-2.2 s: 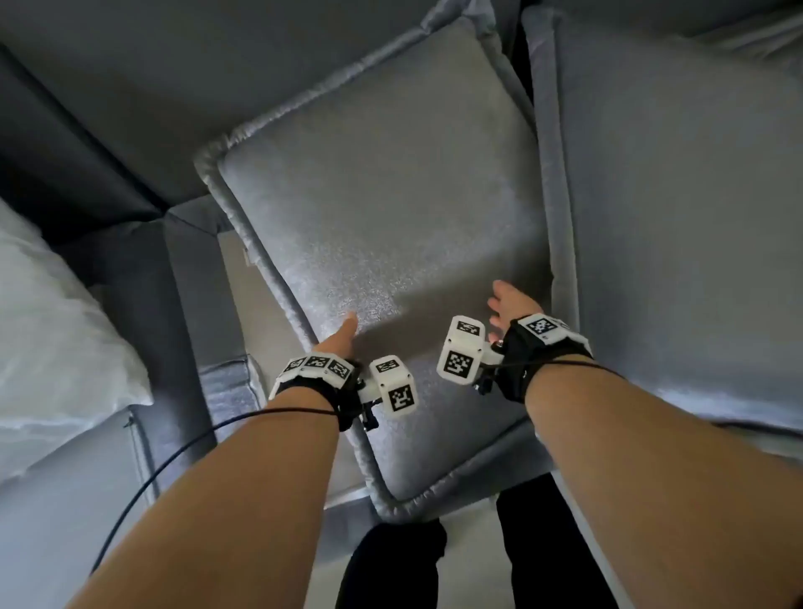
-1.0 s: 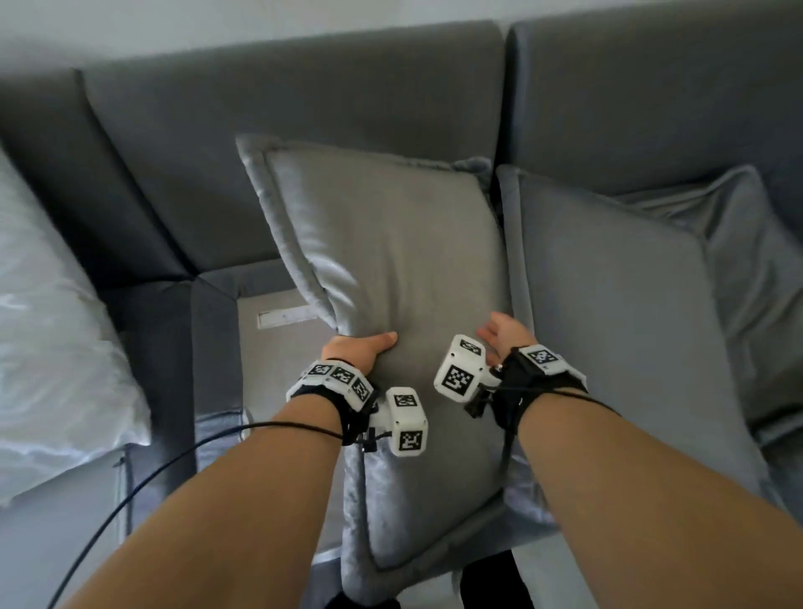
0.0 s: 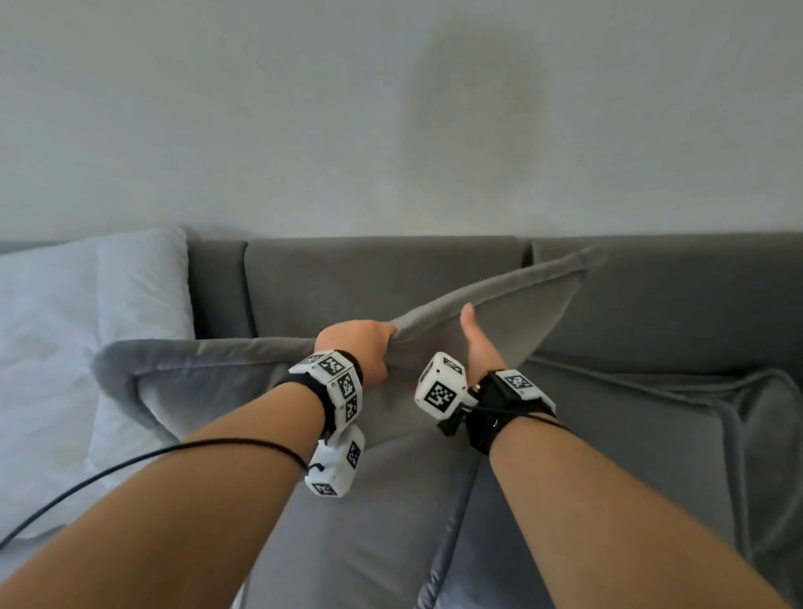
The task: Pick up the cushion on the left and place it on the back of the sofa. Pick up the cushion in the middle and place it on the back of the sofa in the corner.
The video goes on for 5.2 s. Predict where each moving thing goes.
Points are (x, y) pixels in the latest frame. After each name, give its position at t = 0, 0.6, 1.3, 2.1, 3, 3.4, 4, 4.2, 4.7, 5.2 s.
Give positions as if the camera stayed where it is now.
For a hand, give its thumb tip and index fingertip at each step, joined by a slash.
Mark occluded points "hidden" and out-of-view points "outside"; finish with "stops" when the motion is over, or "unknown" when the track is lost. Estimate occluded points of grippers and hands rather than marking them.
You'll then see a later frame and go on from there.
grey velvet cushion: (376, 408) (380, 328) (366, 289) (375, 312) stops
grey velvet cushion: (615, 471) (615, 471) (615, 471) (615, 471) (615, 471) (651, 512) (670, 525) (707, 538) outside outside
left hand: (388, 362)/(392, 351) (394, 298)/(391, 290) (365, 249)/(353, 211) (467, 317)/(462, 292) (708, 504)/(701, 484) (769, 543)/(769, 535) (780, 519)/(789, 524) (799, 495)/outside outside (782, 390)/outside
right hand: (456, 303)/(426, 344) (443, 286)/(447, 287) (408, 270)/(416, 280) (513, 345)/(515, 350) outside outside (787, 608)/outside outside/(798, 582) outside outside

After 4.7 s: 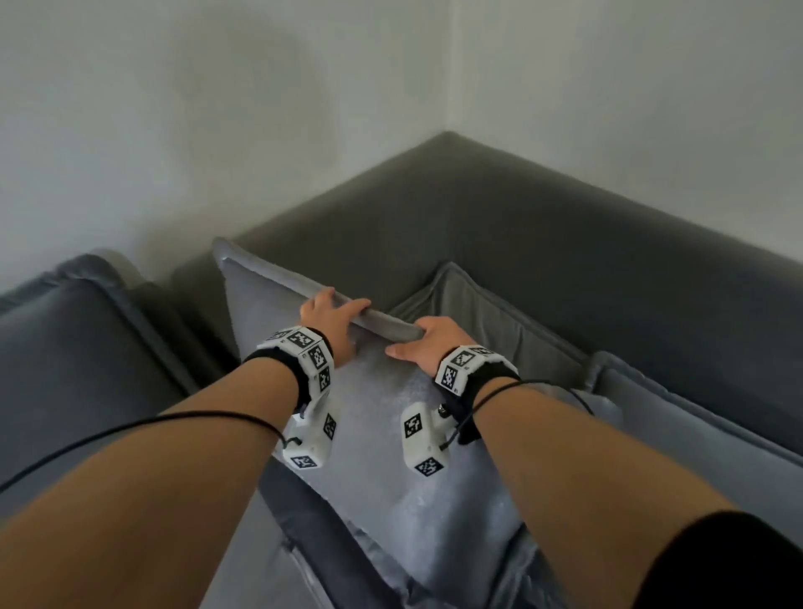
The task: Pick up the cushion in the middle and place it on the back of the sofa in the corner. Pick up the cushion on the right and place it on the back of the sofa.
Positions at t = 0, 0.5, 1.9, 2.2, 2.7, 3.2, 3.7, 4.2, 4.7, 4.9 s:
grey velvet cushion: (395, 433) (390, 413) (391, 372) (372, 317) (337, 264) (338, 265) (424, 298) stops
left hand: (357, 341)/(366, 299) (330, 358)/(326, 292) (372, 331)/(367, 304) (339, 270)/(335, 254) (273, 251)/(265, 210) (310, 277)/(311, 246) (439, 301)/(436, 274) (621, 461)/(615, 423) (710, 491)/(689, 450) (715, 470)/(690, 431)
right hand: (384, 347)/(408, 353) (364, 314)/(388, 311) (422, 305)/(423, 287) (381, 233)/(377, 219) (331, 259)/(342, 221) (349, 288)/(362, 260) (457, 333)/(479, 322) (648, 534)/(678, 535) (741, 590)/(772, 575) (725, 584)/(761, 557)

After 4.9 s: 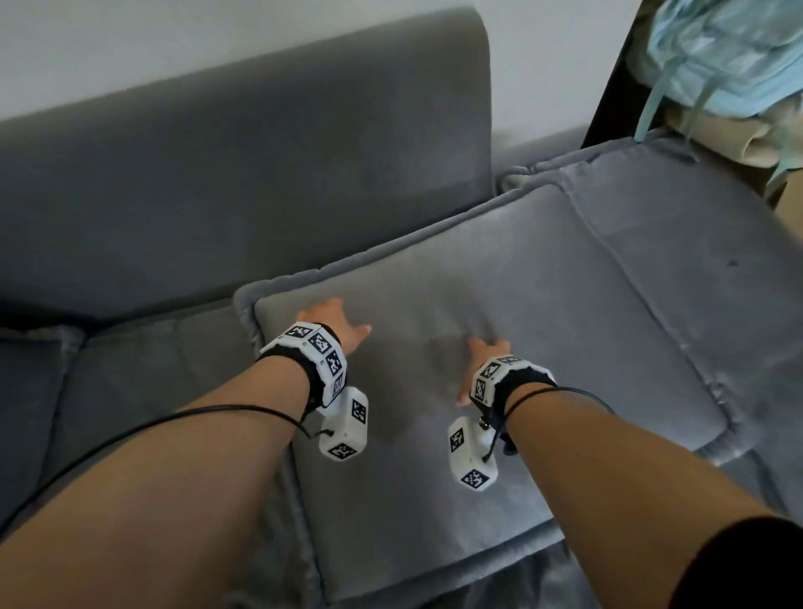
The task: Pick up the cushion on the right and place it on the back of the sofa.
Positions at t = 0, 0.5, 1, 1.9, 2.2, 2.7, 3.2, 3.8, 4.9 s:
grey velvet cushion: (477, 377) (478, 360) (471, 364) (481, 399) (491, 432) (436, 500) (285, 580) (292, 497) (106, 227)
left hand: (370, 323)/(335, 302) (393, 277)/(355, 260) (415, 300)/(363, 284) (416, 381)/(367, 329) (428, 448)/(386, 367) (315, 539)/(279, 450) outside (92, 559)/(72, 478) outside
right hand: (456, 408)/(465, 344) (465, 375)/(465, 337) (469, 368)/(471, 338) (491, 331)/(476, 233) (520, 348)/(469, 274) (453, 464)/(429, 388) (258, 585)/(242, 557) (248, 474)/(232, 412) (70, 169)/(51, 127)

